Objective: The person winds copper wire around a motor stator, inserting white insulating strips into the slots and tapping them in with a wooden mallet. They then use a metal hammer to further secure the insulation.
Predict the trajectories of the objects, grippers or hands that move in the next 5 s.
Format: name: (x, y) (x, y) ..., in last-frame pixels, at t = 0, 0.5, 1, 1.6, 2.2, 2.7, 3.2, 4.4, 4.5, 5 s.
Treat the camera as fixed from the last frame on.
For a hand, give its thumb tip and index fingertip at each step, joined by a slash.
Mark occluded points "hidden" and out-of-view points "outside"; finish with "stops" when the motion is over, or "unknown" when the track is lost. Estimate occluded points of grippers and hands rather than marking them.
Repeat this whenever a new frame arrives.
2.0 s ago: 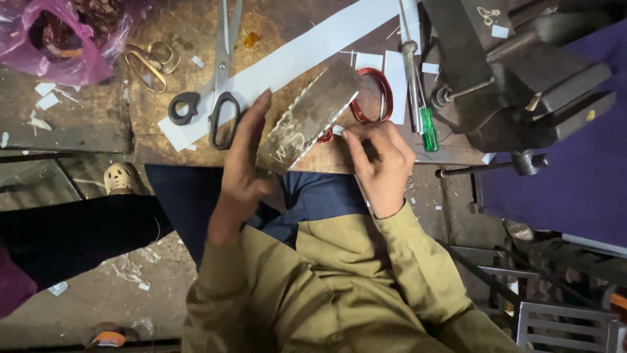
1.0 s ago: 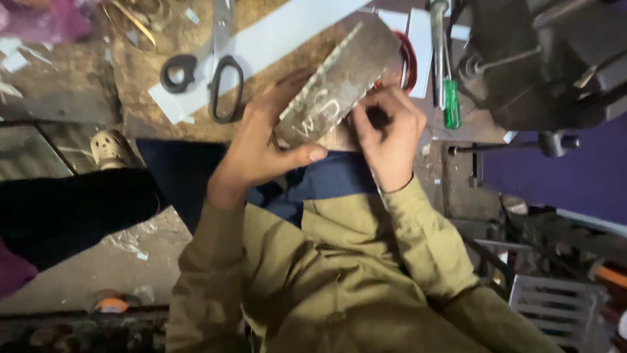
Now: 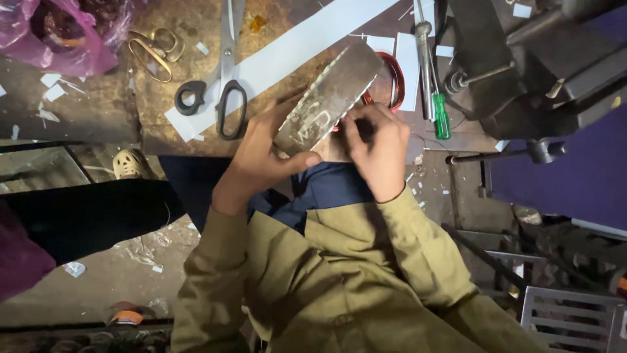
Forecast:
round metal motor stator: (328, 98) (322, 105) (319, 93) (310, 92) (332, 96) (335, 88) (318, 75) (298, 92) (305, 80) (385, 56)
left hand: (321, 161)/(307, 96) (310, 170)/(300, 90) (295, 95)/(301, 77) (295, 87)/(296, 74) (268, 101)/(288, 106) (275, 89)/(287, 112) (246, 54)/(273, 55) (345, 147)/(327, 114) (348, 146)/(334, 119) (293, 157)/(272, 135)
right hand: (350, 122)/(353, 118) (348, 115)/(349, 117) (347, 106)/(349, 106) (344, 104)/(349, 100) (361, 134)/(368, 124) (347, 151)/(350, 131) (326, 135)/(316, 103) (369, 138)/(365, 94) (364, 137)/(354, 97) (352, 83)/(355, 67)

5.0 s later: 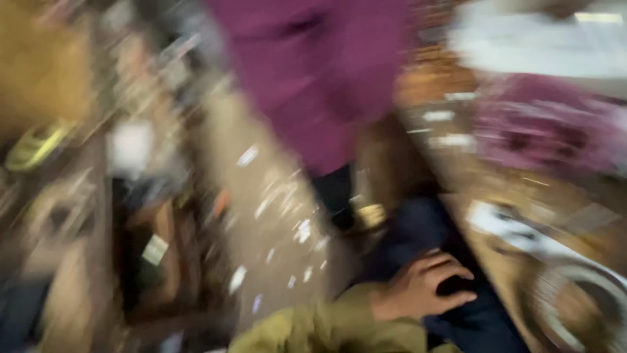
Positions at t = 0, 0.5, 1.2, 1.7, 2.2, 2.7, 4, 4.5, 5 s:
round metal motor stator: (580, 309) (580, 309) (580, 309) (580, 309) (580, 309) (580, 309) (580, 309) (580, 309) outside
wooden mallet: hidden hidden hidden hidden hidden hidden (155, 302) outside outside
left hand: (476, 296)/(470, 274) (421, 250)/(418, 245) (393, 320)/(382, 302) (287, 337)/(276, 314) (252, 255)/(241, 252) (224, 277)/(205, 277) (178, 293)/(160, 303) outside outside
right hand: (524, 300)/(534, 293) (560, 336)/(568, 344) (428, 291)/(435, 289) (397, 288)/(402, 286) (400, 292)/(405, 289) (439, 332)/(443, 328) outside outside outside

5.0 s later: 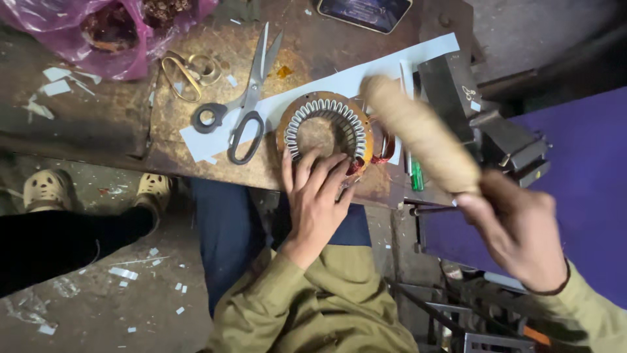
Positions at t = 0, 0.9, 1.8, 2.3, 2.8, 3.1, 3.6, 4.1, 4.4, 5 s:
round metal motor stator: (324, 137) (314, 114) (344, 112) (357, 114) (381, 110) (379, 107) (373, 112) (343, 129) (371, 136) (361, 159)
wooden mallet: (431, 145) (373, 161) (370, 144) (340, 169) (431, 124) (387, 135) (368, 152) (282, 33) (286, 44) (286, 44)
left hand: (354, 182)/(348, 157) (349, 167)/(340, 155) (351, 162)/(338, 154) (349, 167)/(334, 151) (366, 163)/(348, 142) (363, 145)/(360, 144) (355, 153)/(352, 145) (282, 190)/(297, 155) (333, 204)/(327, 166) (323, 85)/(331, 114)
right hand: (464, 203)/(475, 206) (412, 195)/(419, 194) (396, 183)/(398, 172) (376, 199)/(385, 191) (440, 173)/(418, 176) (416, 185)/(399, 188) (398, 193)/(382, 193) (340, 59)/(346, 35) (410, 165)/(413, 162) (351, 166)/(334, 153)

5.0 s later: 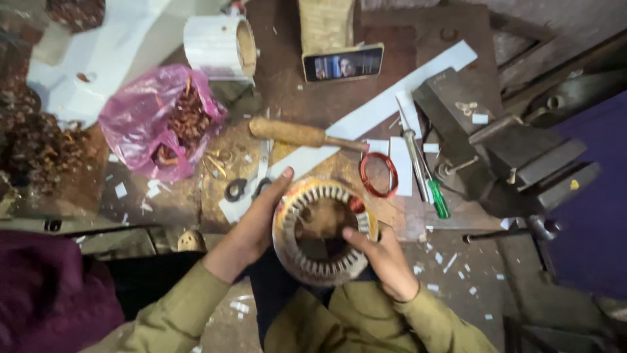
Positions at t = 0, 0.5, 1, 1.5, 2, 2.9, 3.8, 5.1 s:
round metal motor stator: (324, 230) (317, 216) (315, 208) (315, 200) (313, 199) (315, 193) stops
wooden mallet: (302, 135) (302, 135) (302, 135) (302, 135) (302, 135) (302, 135) (289, 137) (373, 215)
left hand: (287, 179)/(316, 192) (321, 198)/(324, 174) (324, 186)/(324, 164) (358, 244)/(331, 215) (346, 233)/(332, 212) (346, 222)/(329, 204) (345, 228)/(331, 212) (344, 230)/(332, 216)
right hand: (348, 231)/(344, 219) (334, 246)/(326, 242) (337, 238)/(329, 242) (364, 232)/(365, 229) (359, 203)/(364, 203) (342, 229)/(338, 207) (315, 147)/(317, 130) (395, 255)/(404, 244)

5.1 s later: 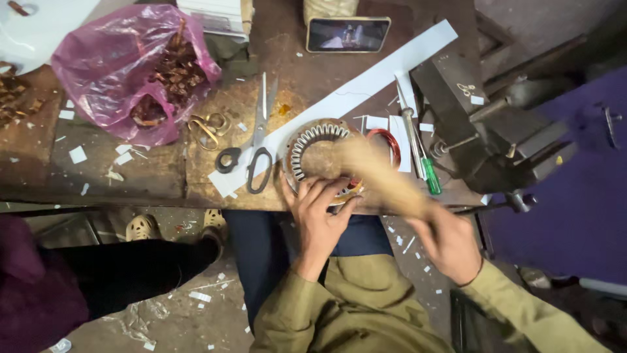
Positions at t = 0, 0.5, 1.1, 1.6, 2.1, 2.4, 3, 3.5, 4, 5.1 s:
round metal motor stator: (323, 160) (324, 157) (325, 160) (327, 161) (327, 163) (326, 162) (329, 161) (329, 159) (328, 160) (334, 172)
wooden mallet: (390, 182) (458, 190) (425, 213) (435, 172) (392, 173) (387, 184) (431, 160) (437, 143) (318, 81) (308, 63)
left hand: (358, 198)/(348, 183) (356, 200)/(347, 184) (356, 201)/(346, 185) (357, 200)/(348, 181) (357, 197)/(346, 181) (359, 196)/(329, 169) (359, 199)/(314, 176) (364, 182)/(353, 177) (323, 183)/(297, 169) (331, 179)/(332, 167)
right hand: (413, 220)/(421, 209) (437, 222)/(444, 217) (422, 237)/(427, 230) (433, 210)/(442, 216) (411, 215)/(420, 209) (410, 224)/(420, 216) (435, 208)/(439, 204) (439, 189)/(445, 204) (349, 109)/(357, 99) (366, 158)/(358, 160)

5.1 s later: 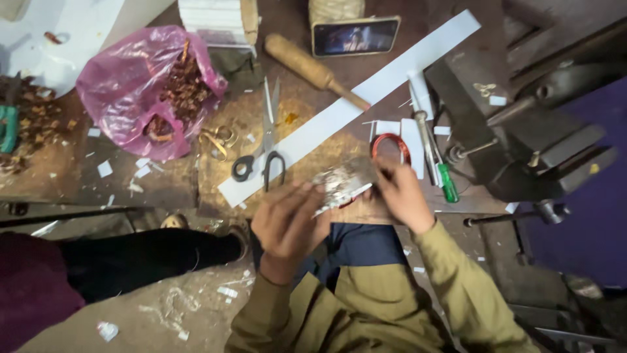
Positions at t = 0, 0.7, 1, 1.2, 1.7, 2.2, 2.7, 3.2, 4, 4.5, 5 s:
round metal motor stator: (333, 188) (336, 185) (321, 191) (320, 189) (349, 206) (358, 200) (322, 177) (327, 177) (316, 185) (319, 186) (334, 184)
left hand: (322, 199)/(319, 189) (313, 191)/(316, 169) (306, 182)/(312, 168) (300, 178)/(307, 171) (316, 189)/(315, 184) (383, 241)/(353, 215) (302, 202)/(296, 188) (297, 193)/(300, 159) (297, 172)/(308, 165) (307, 175)/(312, 170) (285, 194)/(292, 171)
right hand: (370, 171)/(363, 173) (350, 198)/(357, 184) (345, 196)/(352, 183) (347, 195)/(356, 182) (348, 197)/(350, 175) (351, 207)/(352, 186) (342, 199)/(350, 187) (339, 205)/(333, 188) (338, 212)/(334, 188) (343, 200)/(338, 181) (402, 179)/(405, 175)

